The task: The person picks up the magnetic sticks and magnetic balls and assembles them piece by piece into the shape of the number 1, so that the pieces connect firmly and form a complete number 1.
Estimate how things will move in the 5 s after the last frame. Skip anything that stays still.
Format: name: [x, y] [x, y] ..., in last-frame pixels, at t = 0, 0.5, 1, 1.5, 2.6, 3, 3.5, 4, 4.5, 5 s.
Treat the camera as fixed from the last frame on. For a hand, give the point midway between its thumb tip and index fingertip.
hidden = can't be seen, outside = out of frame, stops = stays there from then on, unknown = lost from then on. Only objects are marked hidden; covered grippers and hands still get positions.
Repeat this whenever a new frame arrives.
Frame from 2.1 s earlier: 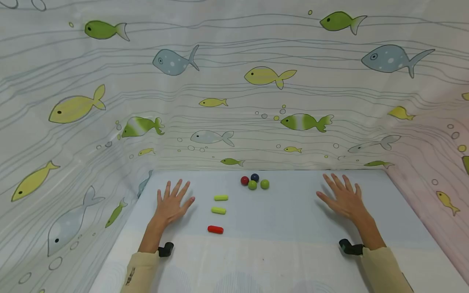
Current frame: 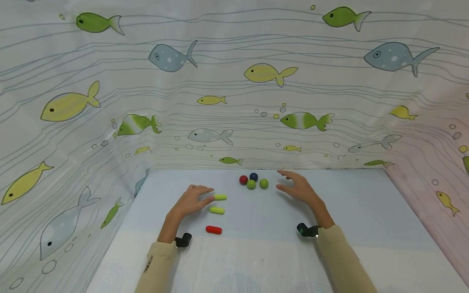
yellow-green magnetic stick: [220, 198] [220, 198] [220, 198] [220, 197] [230, 195] [241, 195] [250, 194] [252, 190] [255, 189] [260, 190]
left hand: [209, 196] [211, 198] [213, 199] [212, 199] [223, 199] [233, 199] [242, 199] [245, 196] [250, 196] [255, 196]
right hand: [274, 180] [265, 181] [261, 183] [259, 184] [260, 185] [258, 184] [257, 183] [256, 184] [258, 181] [259, 180]

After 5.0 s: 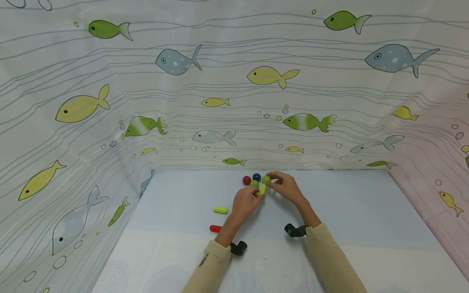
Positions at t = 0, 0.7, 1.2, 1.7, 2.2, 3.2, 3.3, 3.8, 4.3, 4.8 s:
left hand: [258, 196] [255, 196] [254, 196] [253, 196] [251, 192] [250, 186] stops

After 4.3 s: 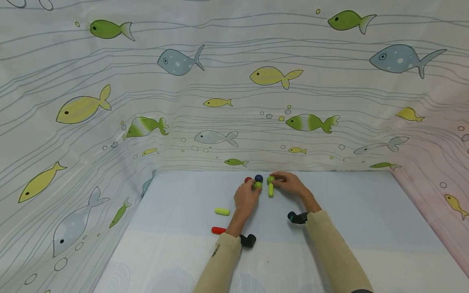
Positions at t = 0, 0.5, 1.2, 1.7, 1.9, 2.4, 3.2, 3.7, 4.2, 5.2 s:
green magnetic ball: [258, 186] [259, 186] [261, 191] [264, 196] [267, 197] [269, 198] stops
left hand: [254, 186] [255, 186] [258, 191] [261, 197] [263, 198] stops
right hand: [268, 179] [268, 179] [268, 179] [268, 179] [268, 179] [268, 179] [269, 178] [270, 179] [268, 188] [267, 192]

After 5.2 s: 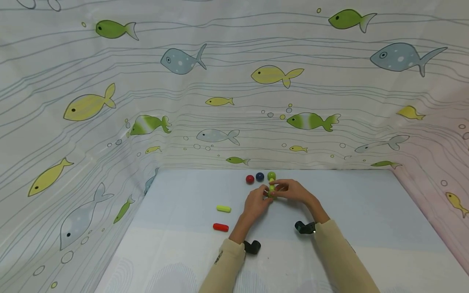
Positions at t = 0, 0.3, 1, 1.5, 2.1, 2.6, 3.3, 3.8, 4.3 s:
yellow-green magnetic stick: [224, 209] [224, 209] hidden hidden [224, 207] [224, 208] [232, 209] [244, 204] [256, 201]
left hand: [267, 196] [263, 196] [250, 201] [234, 204] [223, 210] [222, 211] [229, 211] [241, 206] [253, 203]

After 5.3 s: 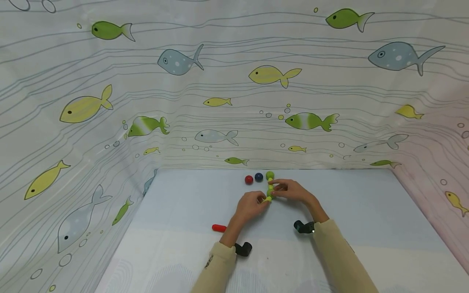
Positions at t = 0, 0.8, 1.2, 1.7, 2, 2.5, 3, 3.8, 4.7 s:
left hand: [264, 202] [264, 203] [264, 203] [266, 202] [267, 202] [268, 201] [268, 201] [260, 196] [248, 187]

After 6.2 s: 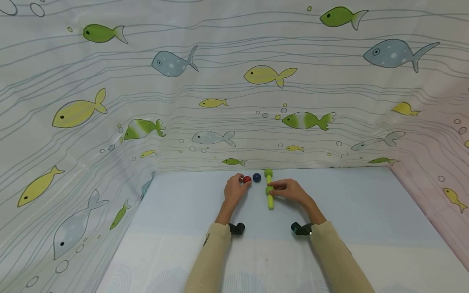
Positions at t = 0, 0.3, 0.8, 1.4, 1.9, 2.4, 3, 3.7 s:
red magnetic ball: [247, 180] [247, 180] [247, 183] [250, 190] [254, 196] [259, 205] [265, 212] [267, 212]
left hand: [243, 180] [243, 181] [243, 184] [247, 191] [251, 198] [256, 207] [260, 214] [263, 214]

